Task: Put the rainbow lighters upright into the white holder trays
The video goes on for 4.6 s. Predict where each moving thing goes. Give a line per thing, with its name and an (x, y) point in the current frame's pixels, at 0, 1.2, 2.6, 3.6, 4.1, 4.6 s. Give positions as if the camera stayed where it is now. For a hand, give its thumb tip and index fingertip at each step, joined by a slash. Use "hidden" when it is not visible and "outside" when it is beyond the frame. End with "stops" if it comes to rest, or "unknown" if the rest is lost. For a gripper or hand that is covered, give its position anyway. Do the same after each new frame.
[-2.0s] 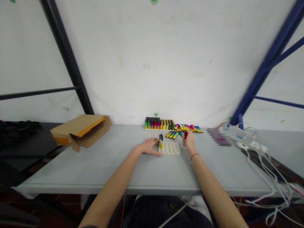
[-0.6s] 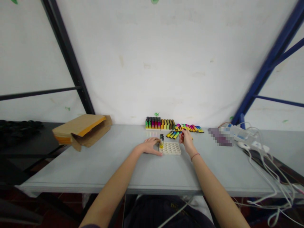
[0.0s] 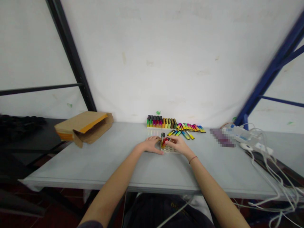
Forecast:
gold and yellow lighter: (190, 135) (191, 136) (185, 139) (184, 138) (180, 134) (166, 139)
right hand: (165, 143)/(163, 141) (193, 139)/(192, 136) (184, 130)/(184, 138) (183, 130)/(183, 138) (176, 133)/(179, 136) (168, 137)/(168, 135)

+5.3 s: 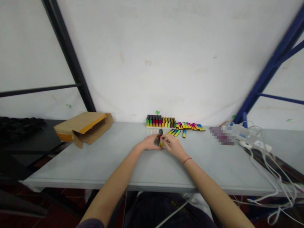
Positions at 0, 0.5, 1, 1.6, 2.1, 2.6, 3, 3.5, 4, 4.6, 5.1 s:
blue and yellow lighter: (184, 134) (185, 132) (183, 135) (180, 133) (183, 135) (185, 134) (186, 134) (186, 135) (186, 135) (177, 134) (171, 139)
right hand: (163, 141)/(160, 139) (181, 136)/(181, 136) (185, 139)/(184, 135) (179, 129)/(178, 129) (184, 126)/(182, 134) (185, 129)/(184, 134) (186, 128)/(185, 133) (186, 129)/(185, 133) (186, 129)/(186, 133) (172, 133)/(169, 131) (167, 138)/(165, 138)

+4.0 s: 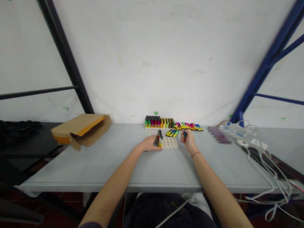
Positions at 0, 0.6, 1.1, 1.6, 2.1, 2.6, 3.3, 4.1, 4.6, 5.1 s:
white holder tray: (168, 143) (167, 147) (168, 149) (169, 148) (168, 147) stops
blue and yellow lighter: (185, 135) (175, 135) (170, 139) (163, 136) stops
green and yellow lighter: (175, 134) (175, 134) (175, 134) (180, 135) (183, 136) (182, 133) (182, 136) (182, 136) (181, 135) (179, 130)
right hand: (184, 130)/(184, 133) (171, 134)/(168, 131) (165, 139)/(164, 139) (170, 136)/(167, 132) (184, 137)/(183, 134) (181, 127)/(178, 132) (179, 130)/(181, 135) (180, 132)/(181, 135) (179, 132)/(181, 135) (176, 129)/(178, 131)

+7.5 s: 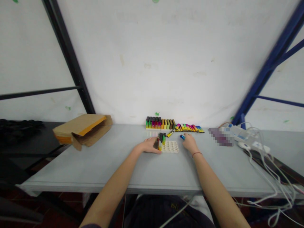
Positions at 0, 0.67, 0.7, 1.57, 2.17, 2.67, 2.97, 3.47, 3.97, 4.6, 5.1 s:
blue and yellow lighter: (183, 137) (184, 136) (184, 136) (181, 136) (181, 136) (182, 134) (182, 132) (179, 131) (167, 140) (164, 141) (164, 141)
gold and yellow lighter: (170, 134) (170, 134) (170, 134) (170, 134) (170, 134) (170, 134) (170, 134) (170, 134) (170, 134) (171, 134) (179, 136)
right hand: (186, 140)/(183, 136) (183, 127)/(181, 134) (183, 127)/(182, 133) (179, 131)/(182, 136) (180, 132)/(182, 136) unknown

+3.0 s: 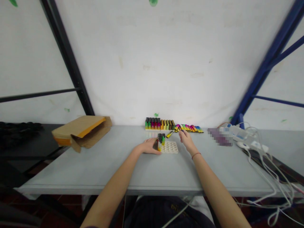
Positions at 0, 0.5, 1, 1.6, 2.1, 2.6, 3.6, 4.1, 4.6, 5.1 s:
blue and yellow lighter: (181, 133) (178, 131) (166, 140) (163, 142) stops
gold and yellow lighter: (169, 135) (169, 135) (169, 135) (170, 134) (178, 136) (176, 136) (179, 138) (179, 139) (178, 140) (178, 134)
right hand: (178, 130)/(180, 134) (175, 132)/(173, 130) (166, 141)/(165, 138) (170, 136)/(169, 136) (181, 140)/(179, 137) (174, 132)/(174, 136) (177, 133)/(180, 137) (177, 134)/(179, 138) (175, 133)/(178, 139) (173, 133)/(178, 135)

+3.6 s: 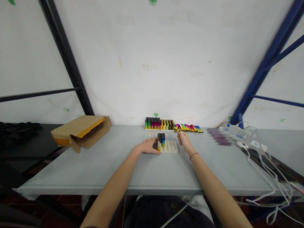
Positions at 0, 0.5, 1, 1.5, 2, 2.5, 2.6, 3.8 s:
gold and yellow lighter: (179, 138) (178, 139) (178, 139) (177, 133) (168, 141) (164, 143) stops
right hand: (177, 133)/(180, 137) (176, 133)/(179, 138) (175, 133)/(178, 139) (173, 133)/(178, 135) (168, 138)/(168, 139) (162, 145)/(163, 142) (163, 143)/(163, 137) (193, 135)/(191, 133)

